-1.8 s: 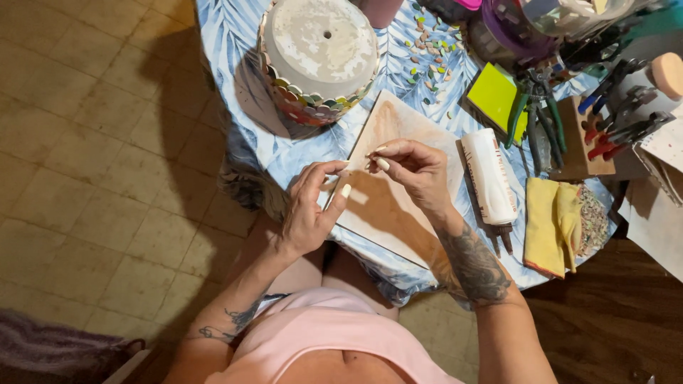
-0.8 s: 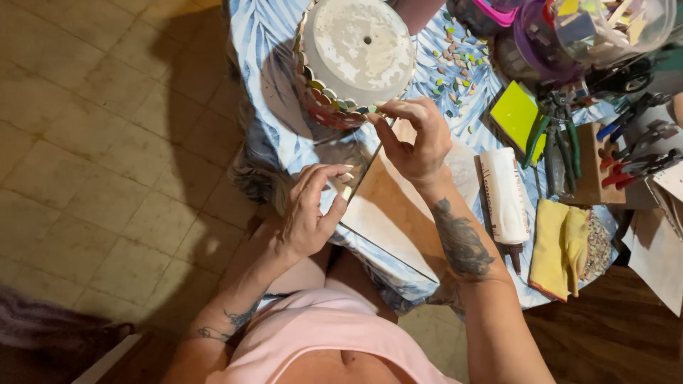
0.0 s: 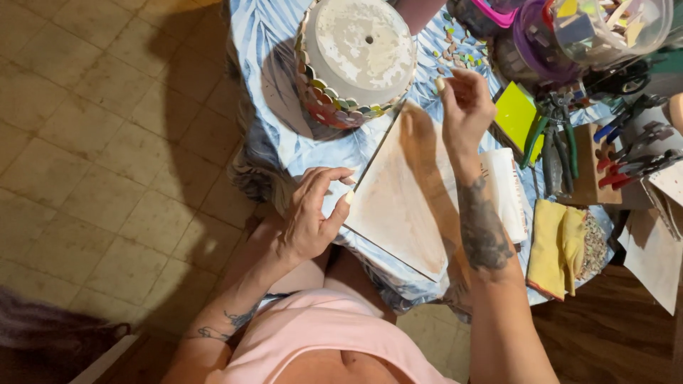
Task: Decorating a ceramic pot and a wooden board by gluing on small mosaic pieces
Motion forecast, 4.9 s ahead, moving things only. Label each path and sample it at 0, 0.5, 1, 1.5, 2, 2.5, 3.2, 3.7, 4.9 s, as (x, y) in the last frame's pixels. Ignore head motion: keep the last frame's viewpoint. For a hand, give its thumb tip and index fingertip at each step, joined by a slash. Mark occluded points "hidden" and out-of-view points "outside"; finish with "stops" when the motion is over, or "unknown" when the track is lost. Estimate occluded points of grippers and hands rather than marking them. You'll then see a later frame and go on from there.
ceramic pot with mosaic decoration: (357, 61) (357, 61) (357, 61) (357, 61) (358, 55) (362, 47) (350, 55) (359, 53) (350, 47)
small leaf-shaped mosaic piece: (441, 77) (408, 89) stops
left hand: (348, 198)/(352, 173) (355, 201)/(357, 174) (359, 183)/(403, 162) (372, 257)/(449, 192) outside outside (268, 25)/(288, 16) (279, 32)/(287, 7) (413, 232)/(421, 194)
right hand: (438, 81)/(452, 72) (413, 83)/(411, 86) (420, 184)/(423, 148) (460, 159)/(461, 130) (443, 70)/(414, 42) (445, 34)/(393, 9) outside outside/(398, 1) (493, 184)/(523, 154)

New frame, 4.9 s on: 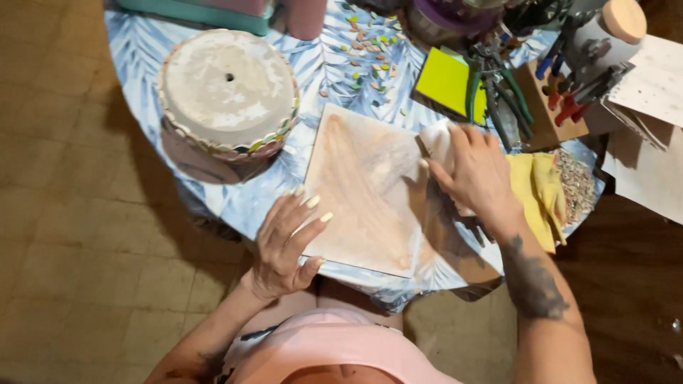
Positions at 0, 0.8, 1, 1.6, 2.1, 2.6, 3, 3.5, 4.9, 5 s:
white glue bottle with dark nozzle: (452, 167) (477, 136) (508, 114) (569, 150) (467, 74) (441, 86) (460, 146) (460, 165) stops
left hand: (325, 263)/(328, 219) (310, 198)/(321, 174) (300, 193)/(315, 176) (300, 188)/(315, 179) (294, 193)/(308, 180) (289, 188)/(308, 180) (295, 191)/(310, 181) (303, 210)/(307, 195) (236, 208)/(231, 180) (238, 205)/(232, 175)
right hand: (429, 169)/(449, 129) (479, 165)/(501, 122) (501, 142)/(535, 102) (551, 172)/(597, 144) (469, 108)/(487, 57) (439, 121)/(460, 78) (460, 166)/(479, 132) (389, 173)/(400, 139) (270, 151)/(260, 145) (267, 145)/(256, 142)

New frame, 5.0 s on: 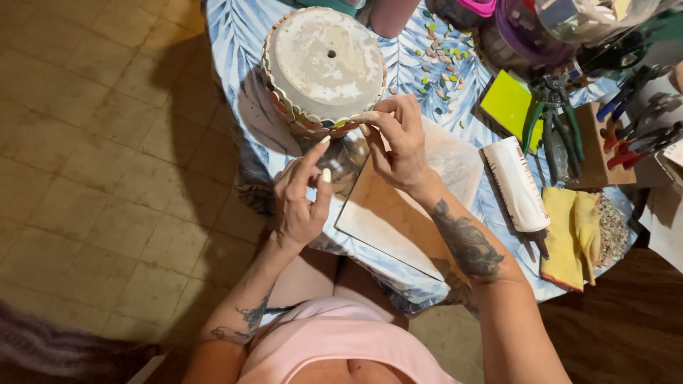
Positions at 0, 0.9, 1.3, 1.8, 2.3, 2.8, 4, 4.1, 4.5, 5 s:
left hand: (322, 173)/(325, 144) (316, 165)/(317, 136) (312, 163)/(313, 136) (315, 164)/(317, 137) (312, 158)/(313, 134) (309, 158)/(313, 138) (303, 162)/(301, 141) (302, 161)/(300, 141) (301, 161)/(299, 141) (306, 165)/(296, 136)
right hand: (364, 123)/(356, 118) (349, 155)/(339, 141) (348, 151)/(336, 134) (348, 151)/(335, 131) (343, 146)/(341, 132) (348, 135)/(346, 126) (328, 126)/(333, 122) (329, 127)/(334, 122) (334, 126)/(331, 120) (336, 129)/(332, 109)

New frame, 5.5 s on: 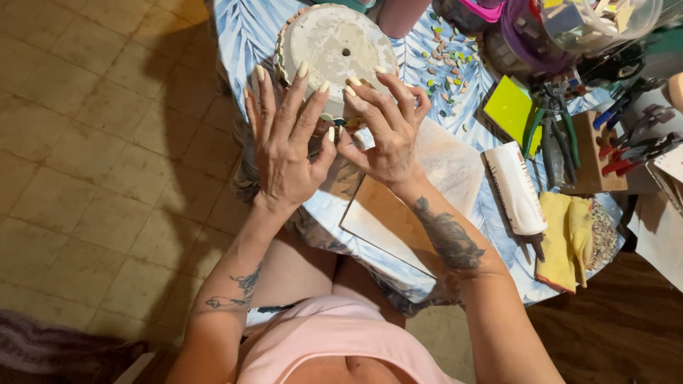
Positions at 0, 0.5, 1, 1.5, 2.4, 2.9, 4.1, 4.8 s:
right hand: (342, 126)/(347, 93) (338, 125)/(347, 96) (343, 120)/(349, 97) (341, 120)/(349, 97) (355, 117)/(350, 112) (349, 119)/(346, 112) (345, 122)/(354, 123) (354, 115)/(352, 121)

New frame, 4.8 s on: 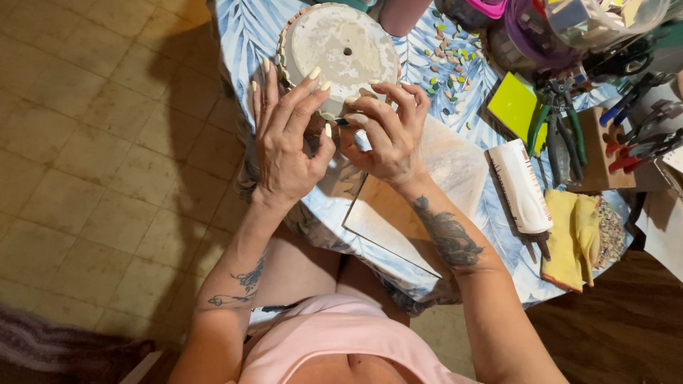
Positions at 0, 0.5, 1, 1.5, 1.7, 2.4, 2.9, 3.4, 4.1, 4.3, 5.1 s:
right hand: (354, 114)/(352, 121) (338, 125)/(353, 119) (338, 125)/(352, 119) (339, 124)/(356, 126) (336, 123)/(355, 124) (343, 123)/(353, 121) (346, 117)/(368, 93) (344, 119)/(372, 91) (356, 147)/(349, 121) (359, 155)/(343, 126) (362, 148)/(342, 125)

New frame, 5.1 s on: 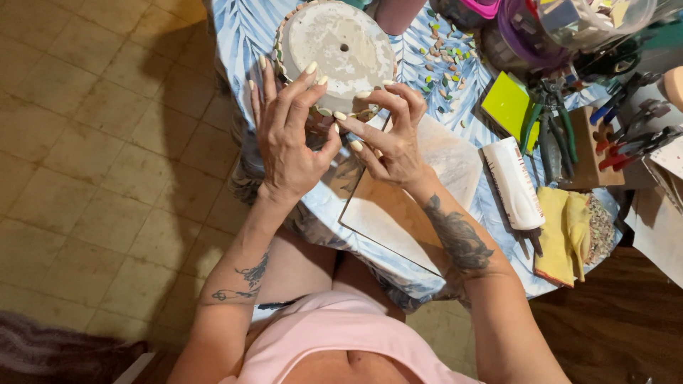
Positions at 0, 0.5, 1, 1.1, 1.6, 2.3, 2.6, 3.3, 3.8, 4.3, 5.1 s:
small green mosaic piece: (463, 123) (463, 123) (463, 123) (463, 123) (463, 123) (463, 123) (465, 120) (421, 192) (417, 208) (419, 205) (429, 204)
left hand: (330, 125)/(326, 88) (320, 137)/(325, 84) (320, 134)/(326, 87) (319, 134)/(327, 86) (389, 209)/(416, 179) (401, 180)/(410, 156) (398, 179)/(409, 157) (419, 197)/(427, 174) (429, 209)/(433, 198) (425, 201)/(432, 193) (434, 202)/(443, 194)
right hand: (358, 142)/(339, 119) (338, 115)/(378, 69) (339, 111)/(376, 69) (344, 121)/(385, 69) (457, 162)/(453, 166) (490, 122)/(490, 118) (472, 118)/(473, 118) (424, 187)/(426, 187) (422, 205)/(418, 207) (426, 200)/(418, 205) (434, 195)/(429, 213)

